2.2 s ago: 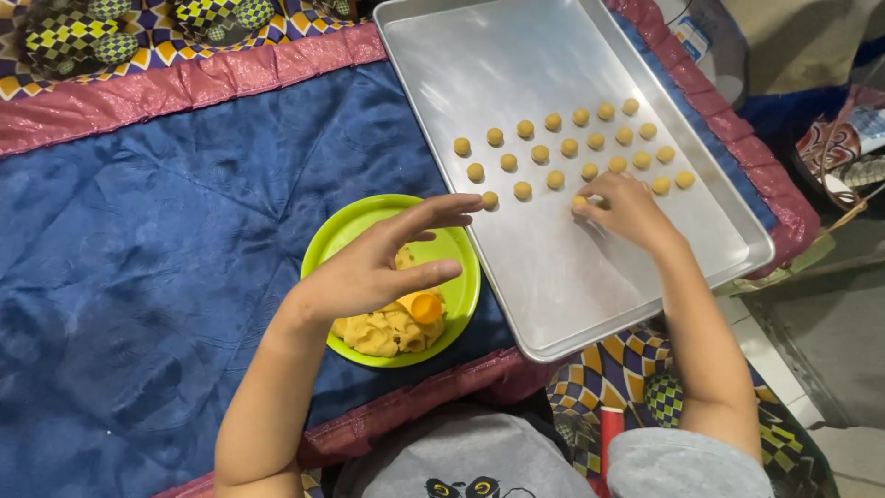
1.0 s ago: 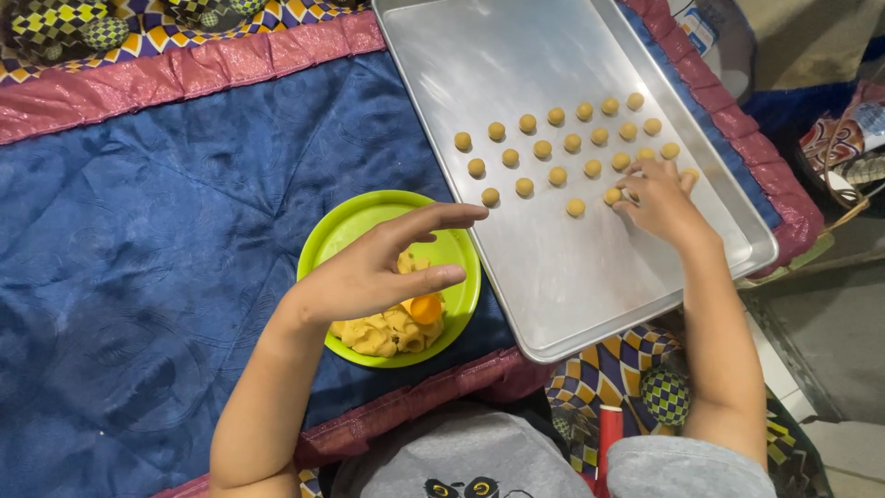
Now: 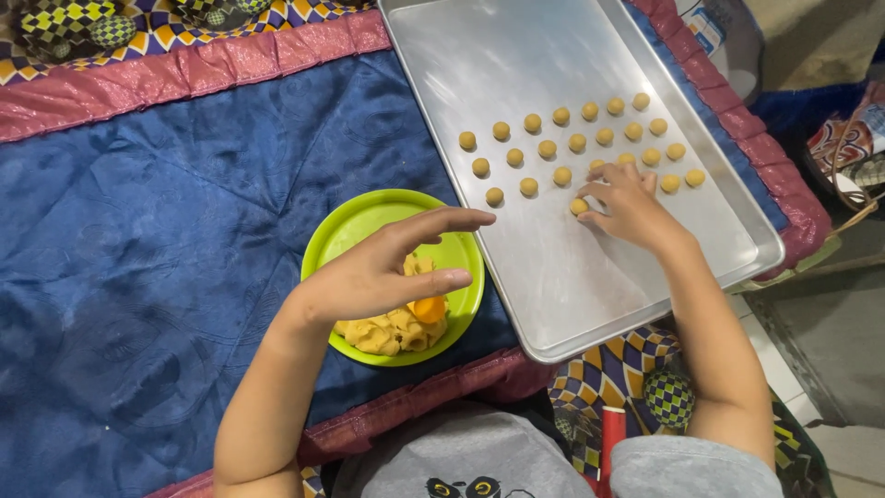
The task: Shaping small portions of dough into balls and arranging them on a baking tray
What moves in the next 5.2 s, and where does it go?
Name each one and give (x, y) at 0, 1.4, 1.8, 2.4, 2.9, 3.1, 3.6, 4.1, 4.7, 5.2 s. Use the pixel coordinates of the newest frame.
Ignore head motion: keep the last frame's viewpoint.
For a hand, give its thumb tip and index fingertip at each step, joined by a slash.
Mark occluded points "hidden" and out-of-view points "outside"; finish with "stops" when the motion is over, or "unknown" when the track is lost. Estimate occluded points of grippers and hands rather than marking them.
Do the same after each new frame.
left hand: (460, 282)/(486, 223) (457, 283)/(484, 226) (452, 272)/(479, 216) (451, 270)/(475, 217) (452, 272)/(476, 220) (452, 270)/(476, 219) (452, 268)/(476, 218) (397, 337)/(410, 297) (345, 346)/(342, 326) (322, 325)/(312, 303)
right hand: (586, 220)/(582, 199) (669, 177)/(664, 160) (645, 175)/(636, 160) (613, 185)/(596, 163) (608, 183)/(591, 165) (614, 160)/(605, 134) (589, 146)/(586, 136) (635, 114)/(625, 104) (628, 117)/(620, 115) (629, 115)/(620, 116)

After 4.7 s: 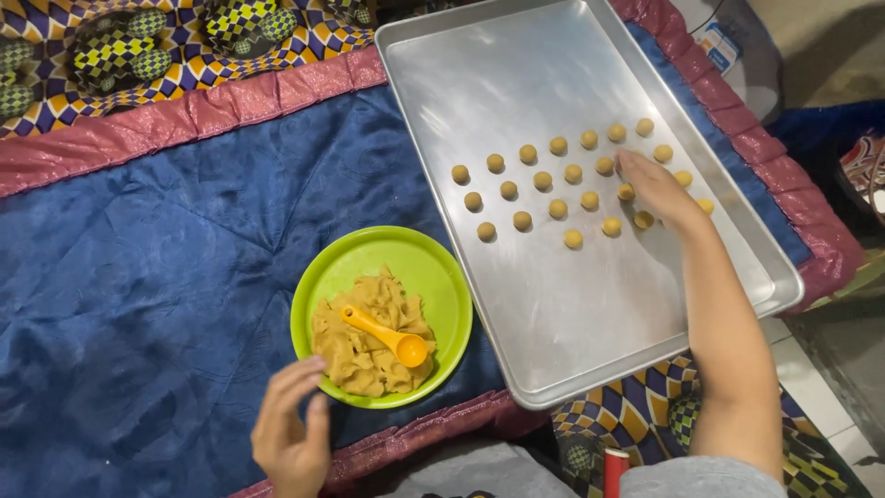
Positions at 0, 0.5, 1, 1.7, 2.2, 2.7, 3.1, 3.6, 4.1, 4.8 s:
left hand: (327, 400)/(323, 381) (304, 381)/(294, 360) (355, 362)/(350, 340) (363, 368)/(359, 345) stops
right hand: (625, 159)/(620, 154) (626, 157)/(619, 154) (701, 130)/(678, 131) (671, 148)/(651, 148) (699, 184)/(701, 178) (680, 217)/(676, 210) (661, 220)/(656, 209) (657, 213)/(647, 202) (655, 205)/(627, 192) (668, 187)/(642, 169)

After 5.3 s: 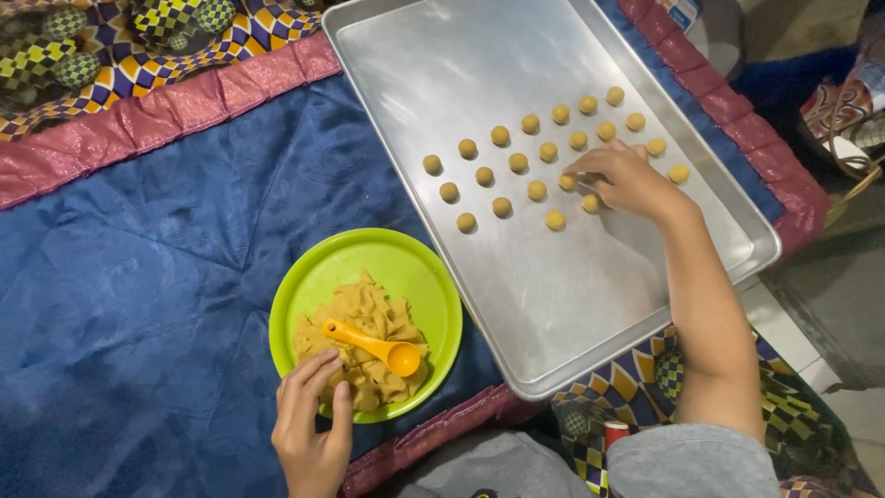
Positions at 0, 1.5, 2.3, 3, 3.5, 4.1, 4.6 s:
orange measuring spoon: (378, 347) (378, 347) (378, 347) (240, 304) (260, 303) (275, 302) (288, 301)
left hand: (346, 390)/(340, 366) (344, 392)/(338, 368) (362, 360)/(361, 356) (239, 320)/(237, 305) (260, 319)/(261, 308) (270, 321)/(272, 309) (283, 320)/(284, 310)
right hand: (589, 185)/(570, 176) (558, 198)/(530, 176) (391, 306)/(371, 288) (380, 341)/(346, 327) (349, 286)/(331, 287) (351, 318)/(323, 291) (339, 306)/(325, 301)

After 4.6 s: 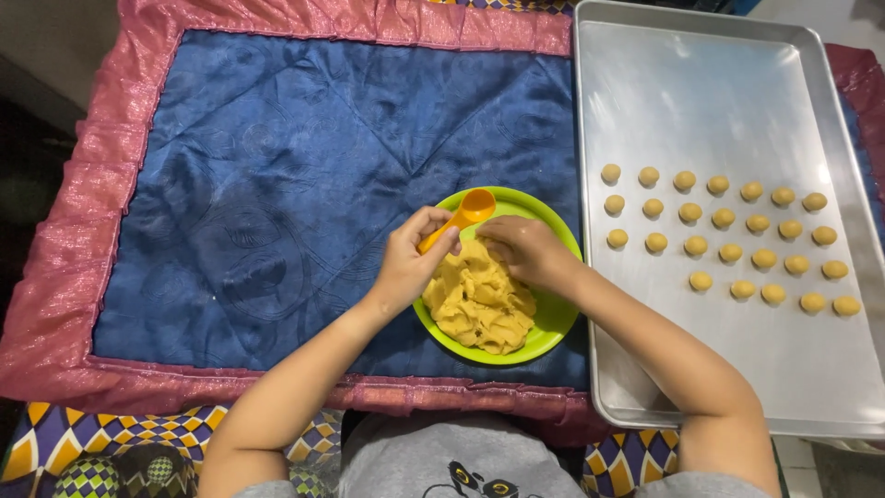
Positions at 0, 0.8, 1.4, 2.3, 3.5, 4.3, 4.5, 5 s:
small portion of yellow dough: hidden (496, 236) hidden hidden (514, 228) (516, 239) stops
right hand: (489, 247)/(479, 237) (500, 234)/(484, 219) (509, 256)/(493, 237) (506, 246)/(492, 229) (521, 225)/(499, 221) (518, 244)/(502, 238) (514, 245)/(505, 236) (513, 252)/(501, 243)

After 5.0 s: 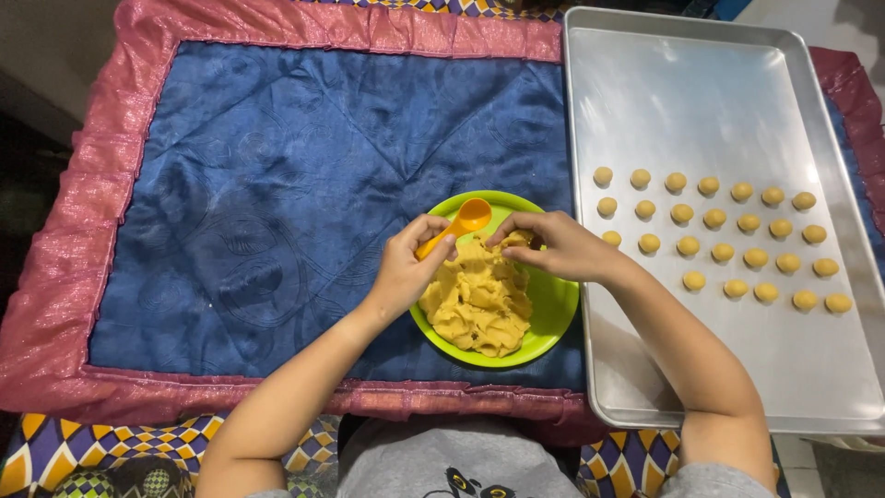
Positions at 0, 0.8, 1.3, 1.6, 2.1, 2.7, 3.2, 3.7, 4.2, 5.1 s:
small portion of yellow dough: (516, 241) (522, 243) (523, 243) (521, 243) (513, 237) (522, 219) (521, 214) (533, 204) (547, 198) (545, 205)
right hand: (507, 253)/(495, 245) (515, 256)/(501, 249) (520, 259)/(508, 251) (517, 258)/(505, 244) (519, 248)/(498, 231) (522, 222)/(507, 212) (532, 224)/(508, 209) (529, 214)/(517, 199) (532, 207)/(528, 198) (538, 207)/(531, 185)

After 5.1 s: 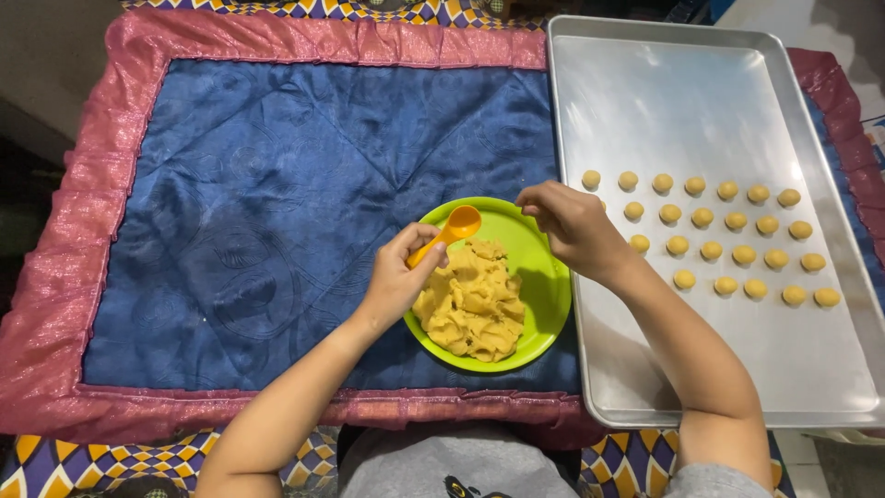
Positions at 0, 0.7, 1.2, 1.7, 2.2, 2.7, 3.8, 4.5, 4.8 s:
orange measuring spoon: (447, 235) (446, 236) (446, 237) (450, 241) (457, 255) (453, 263) (465, 269) (463, 265) (469, 271)
small portion of yellow dough: (531, 210) (521, 219) (525, 221) (508, 223) (489, 241) (478, 245) (490, 252) (486, 253) (492, 260)
left hand: (440, 246)/(445, 240) (441, 246)/(445, 239) (442, 246)/(445, 240) (444, 251)/(448, 243) (456, 264)/(459, 255) (455, 270)/(458, 257) (466, 274)/(469, 265) (464, 273)/(465, 263) (468, 279)/(470, 268)
right hand: (525, 212)/(517, 192) (525, 225)/(507, 209) (515, 231)/(501, 199) (511, 244)/(488, 204) (496, 245)/(480, 229) (483, 253)/(470, 225) (488, 251)/(477, 242) (491, 240)/(477, 222) (490, 242)/(484, 245)

